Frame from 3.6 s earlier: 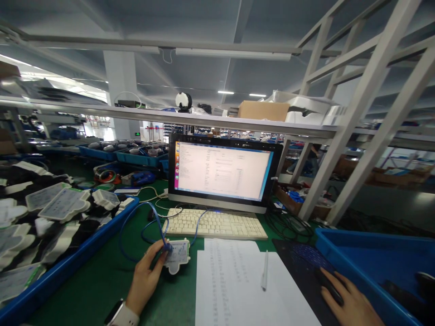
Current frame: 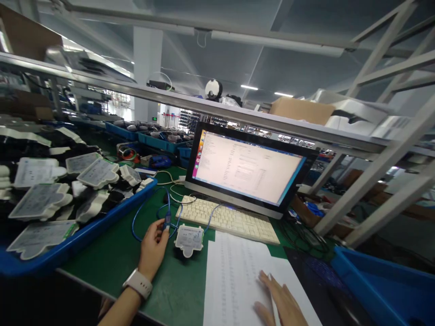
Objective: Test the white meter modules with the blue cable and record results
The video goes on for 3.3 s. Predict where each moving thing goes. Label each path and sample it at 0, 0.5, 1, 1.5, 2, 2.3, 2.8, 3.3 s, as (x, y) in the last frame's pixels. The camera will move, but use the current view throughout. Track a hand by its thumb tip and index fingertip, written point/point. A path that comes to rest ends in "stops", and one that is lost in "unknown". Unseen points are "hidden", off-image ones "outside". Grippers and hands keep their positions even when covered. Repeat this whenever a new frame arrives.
white pen: (275, 303) (276, 308) (285, 284) (287, 289) stops
right hand: (262, 307)/(258, 278) (264, 297)/(259, 271) (264, 269)/(259, 269) (268, 280)/(274, 292) stops

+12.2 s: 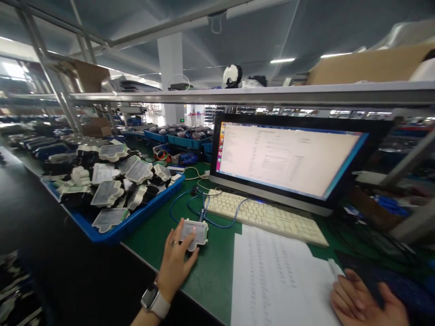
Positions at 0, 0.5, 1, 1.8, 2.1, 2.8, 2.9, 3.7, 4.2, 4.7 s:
blue cable with connector: (203, 213) (203, 213) (203, 213) (203, 213) (203, 213) (203, 213) (203, 213) (203, 208) (189, 211) (190, 216)
left hand: (193, 246)/(196, 233) (194, 245)/(196, 232) (194, 245)/(195, 233) (194, 246)/(195, 233) (194, 246)/(195, 233) (194, 244)/(191, 227) (195, 245)/(188, 227) (205, 210)/(202, 213) (191, 227)/(189, 215) (192, 232)/(191, 221)

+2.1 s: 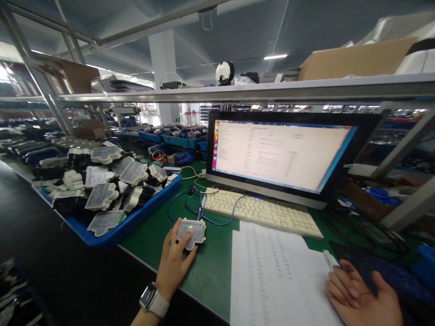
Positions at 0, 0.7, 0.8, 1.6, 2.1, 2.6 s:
white meter module: (192, 233) (192, 233) (192, 233) (195, 241) stops
blue cable with connector: (200, 211) (200, 211) (200, 211) (199, 207) (185, 211) (186, 216)
left hand: (191, 245)/(192, 233) (191, 243)/(188, 227) (192, 244)/(184, 227) (202, 209)/(199, 212) (187, 227)/(185, 216) (188, 232)/(187, 221)

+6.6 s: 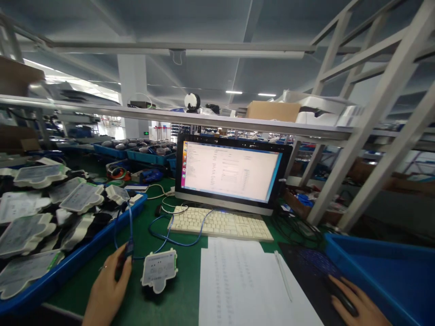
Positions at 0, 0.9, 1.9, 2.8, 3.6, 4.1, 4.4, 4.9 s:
blue cable with connector: (130, 237) (149, 245) stops
white pen: (283, 275) (283, 250) (272, 291) (273, 291) (272, 291) (285, 297) (283, 287) (287, 285)
left hand: (131, 261)/(128, 247) (136, 269)/(135, 254) (137, 266)/(138, 259) stops

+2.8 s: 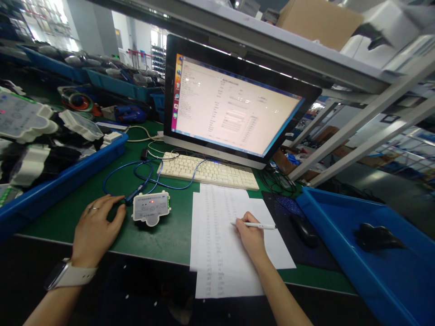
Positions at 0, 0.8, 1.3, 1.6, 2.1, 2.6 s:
white pen: (256, 225) (255, 224) (264, 228) (264, 222) (269, 221) (261, 223)
right hand: (237, 221)/(242, 229) (239, 220)/(245, 229) (246, 215)/(244, 212) (246, 216)/(242, 218) (249, 215)/(250, 221) (244, 219)/(245, 225)

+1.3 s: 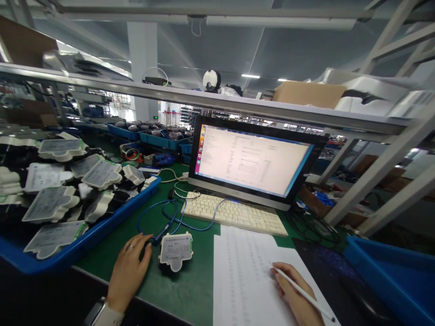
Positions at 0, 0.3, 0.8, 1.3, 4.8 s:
white pen: (302, 292) (301, 283) (306, 281) (297, 284) (327, 283)
right hand: (276, 269)/(274, 266) (276, 271)/(272, 273) (280, 270)/(283, 280) (274, 275)/(277, 285) outside

